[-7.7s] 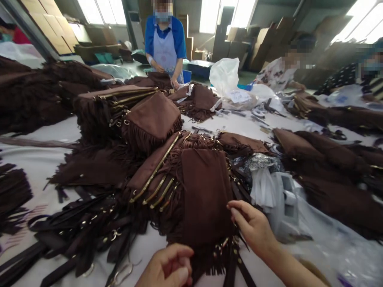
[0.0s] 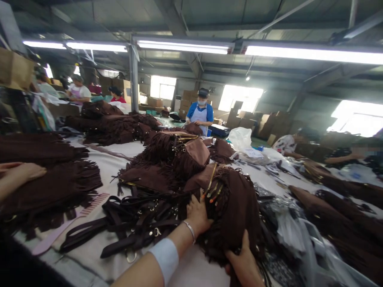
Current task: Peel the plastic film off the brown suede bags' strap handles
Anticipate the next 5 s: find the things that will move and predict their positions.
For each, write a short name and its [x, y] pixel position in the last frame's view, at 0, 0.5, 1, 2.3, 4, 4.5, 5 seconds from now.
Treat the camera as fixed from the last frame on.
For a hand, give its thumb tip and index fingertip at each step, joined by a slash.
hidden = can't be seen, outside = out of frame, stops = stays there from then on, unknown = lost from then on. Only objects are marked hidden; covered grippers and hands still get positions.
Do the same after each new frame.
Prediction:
stack of brown fringed suede bags: [227, 214] [225, 203] [224, 199] stops
clear plastic sleeve: hidden hidden hidden hidden [280, 224] [275, 234] [268, 249]
left hand: [212, 224]/[201, 194] [207, 213]/[203, 193] [251, 253]/[265, 270] [257, 251]/[258, 258] [275, 269]/[266, 275] unknown
right hand: [224, 246]/[247, 233] [245, 267]/[258, 251] outside [322, 256]/[323, 256] [280, 218]/[283, 218] unknown

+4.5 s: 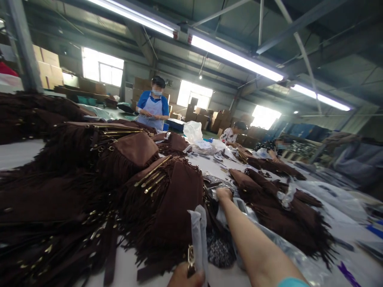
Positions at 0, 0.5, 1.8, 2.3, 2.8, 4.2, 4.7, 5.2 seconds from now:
dark brown wrist strap with gold clasp: outside outside hidden hidden [192, 272] outside outside outside
clear plastic sleeve: [200, 256] [199, 257] hidden hidden [200, 244] [200, 262] [200, 259] [200, 258]
clear plastic sleeve: [216, 225] [207, 250] hidden hidden [206, 236] [220, 243] hidden hidden

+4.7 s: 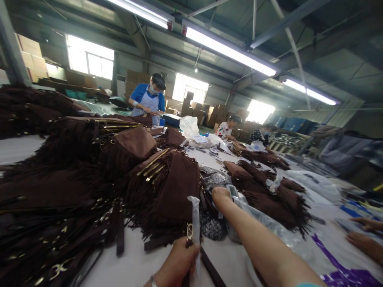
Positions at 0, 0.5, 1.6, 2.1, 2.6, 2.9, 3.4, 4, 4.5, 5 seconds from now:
dark brown wrist strap with gold clasp: [188, 263] [187, 272] outside outside outside [197, 260] [202, 268] [205, 268] outside outside
clear plastic sleeve: [196, 231] [196, 231] hidden [221, 275] outside outside outside outside outside outside
left hand: [204, 244]/[199, 252] [203, 245]/[201, 251] [208, 262]/[200, 262] [212, 257]/[200, 257] outside [202, 266]/[200, 263] outside/[212, 276] [204, 245]/[204, 238] [199, 234]/[196, 237] [198, 238]/[195, 239]

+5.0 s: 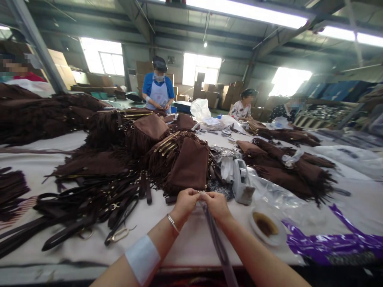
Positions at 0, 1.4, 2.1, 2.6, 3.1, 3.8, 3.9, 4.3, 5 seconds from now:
dark brown wrist strap with gold clasp: [212, 227] [191, 231] [186, 226] [182, 228] [186, 236] [191, 209] [192, 208] [193, 209] [184, 254]
clear plastic sleeve: [217, 239] [191, 231] [186, 226] [182, 228] [185, 242] [193, 206] [194, 205] [195, 205] [184, 254]
left hand: [203, 193]/[201, 195] [201, 213]/[200, 219] [186, 233]/[182, 247] [197, 200]/[195, 212] [202, 203]/[201, 212] [198, 204]/[197, 214] [197, 204]/[197, 214] [199, 204]/[198, 214] [193, 212]/[195, 218]

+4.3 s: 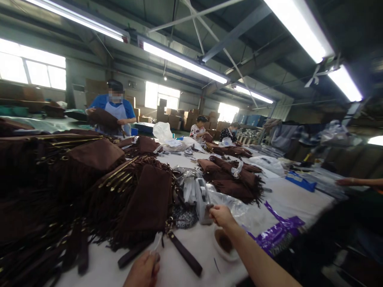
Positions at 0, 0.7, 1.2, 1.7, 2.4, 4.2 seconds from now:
dark brown wrist strap with gold clasp: [152, 255] outside outside outside outside [158, 257]
clear plastic sleeve: [154, 250] outside outside outside outside [159, 248]
left hand: [159, 245]/[159, 260] [152, 260]/[154, 269] [152, 263]/[156, 271] [153, 261]/[155, 267] [154, 265]/[157, 272] [164, 257]/[163, 258]
right hand: [211, 212]/[211, 215] [156, 252]/[161, 263] [153, 254]/[160, 262] [160, 262]/[159, 270] [155, 261]/[157, 273] [153, 260]/[155, 268]

